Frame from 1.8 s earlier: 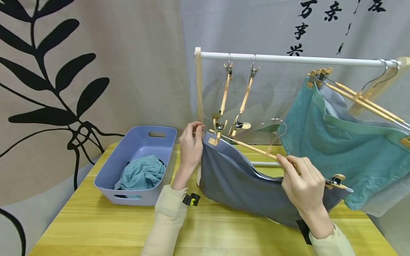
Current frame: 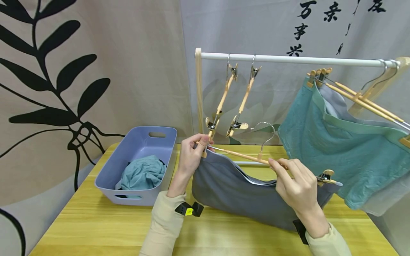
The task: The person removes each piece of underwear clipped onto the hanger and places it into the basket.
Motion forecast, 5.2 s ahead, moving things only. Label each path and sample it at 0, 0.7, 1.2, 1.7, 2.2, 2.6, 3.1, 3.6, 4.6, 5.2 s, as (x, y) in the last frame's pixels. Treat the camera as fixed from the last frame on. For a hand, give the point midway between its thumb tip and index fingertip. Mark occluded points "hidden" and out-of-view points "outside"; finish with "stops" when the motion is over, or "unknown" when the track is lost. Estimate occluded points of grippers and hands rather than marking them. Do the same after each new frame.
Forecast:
dark gray underwear: (251, 197) (251, 198) (251, 198) (249, 198) (248, 199) (257, 212) (266, 219) stops
wooden clip hanger: (261, 161) (260, 161) (260, 161) (259, 161) (258, 160) (257, 160) (257, 159) (248, 162) (245, 165) (245, 166)
left hand: (207, 139) (206, 140) (206, 140) (205, 140) (204, 140) (204, 141) (204, 136) (225, 151) (234, 163) (233, 164)
right hand: (271, 162) (269, 162) (271, 162) (271, 161) (270, 161) (268, 161) (268, 161) (261, 164) (254, 165) (266, 163)

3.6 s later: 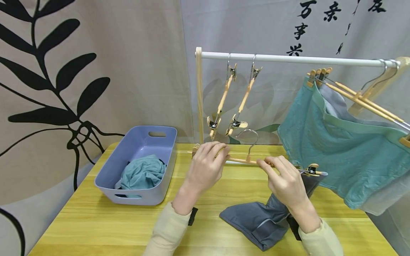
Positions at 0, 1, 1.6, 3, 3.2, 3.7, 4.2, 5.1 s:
wooden clip hanger: (249, 161) (245, 164) (245, 165) (235, 162) stops
left hand: (225, 150) (235, 163) (234, 163) (224, 159) stops
right hand: (262, 163) (254, 164) (267, 162) (284, 164) stops

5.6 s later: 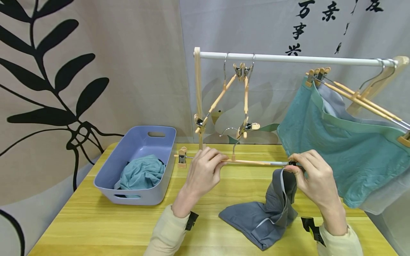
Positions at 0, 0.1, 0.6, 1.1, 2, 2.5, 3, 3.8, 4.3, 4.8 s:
right hand: (283, 163) (283, 163) (283, 163) (283, 163) (284, 162) (284, 162) (285, 161) (284, 161) (278, 155) (251, 164)

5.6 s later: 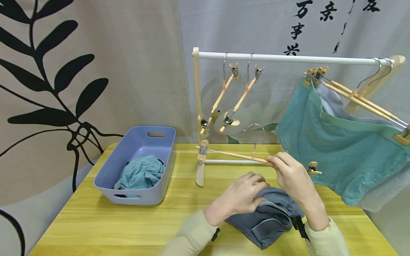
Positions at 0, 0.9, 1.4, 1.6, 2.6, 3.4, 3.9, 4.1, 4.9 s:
dark gray underwear: (267, 217) (270, 210) (233, 203) (224, 191) (155, 150) (140, 168) stops
wooden clip hanger: (254, 159) (259, 158) (265, 157) (267, 157) (272, 154) (273, 155) (274, 154) stops
left hand: (264, 193) (266, 210) (236, 189) (223, 178) (141, 138) (131, 151) (149, 149) (159, 147) (197, 132)
right hand: (263, 162) (267, 162) (273, 160) (275, 160) (282, 159) (282, 159) (283, 158) stops

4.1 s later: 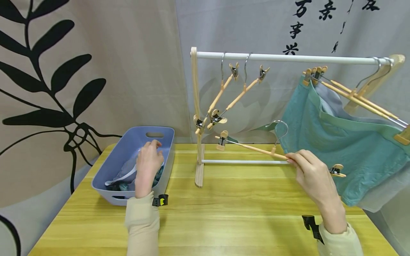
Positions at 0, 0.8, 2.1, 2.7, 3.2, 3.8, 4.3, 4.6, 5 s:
wooden clip hanger: (274, 154) (275, 153) (291, 140) (303, 131) (316, 120) (328, 103) (331, 92) (329, 91) (316, 93)
left hand: (158, 148) (196, 132) stops
right hand: (283, 158) (284, 158) (302, 144) (315, 137) (330, 124) (346, 107) (347, 98) (344, 96) (333, 100)

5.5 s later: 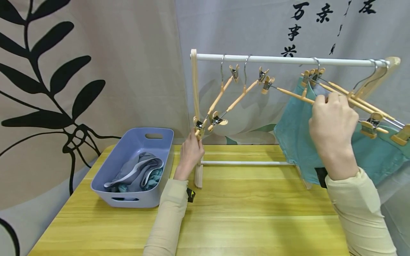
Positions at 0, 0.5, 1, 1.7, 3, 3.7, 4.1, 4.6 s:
wooden clip hanger: (304, 99) (295, 98) (277, 98) (258, 98) (259, 95) (262, 95) (263, 95) (257, 94)
right hand: (319, 109) (307, 106) (289, 100) (264, 100) (266, 121) (286, 121) (310, 115) (347, 103)

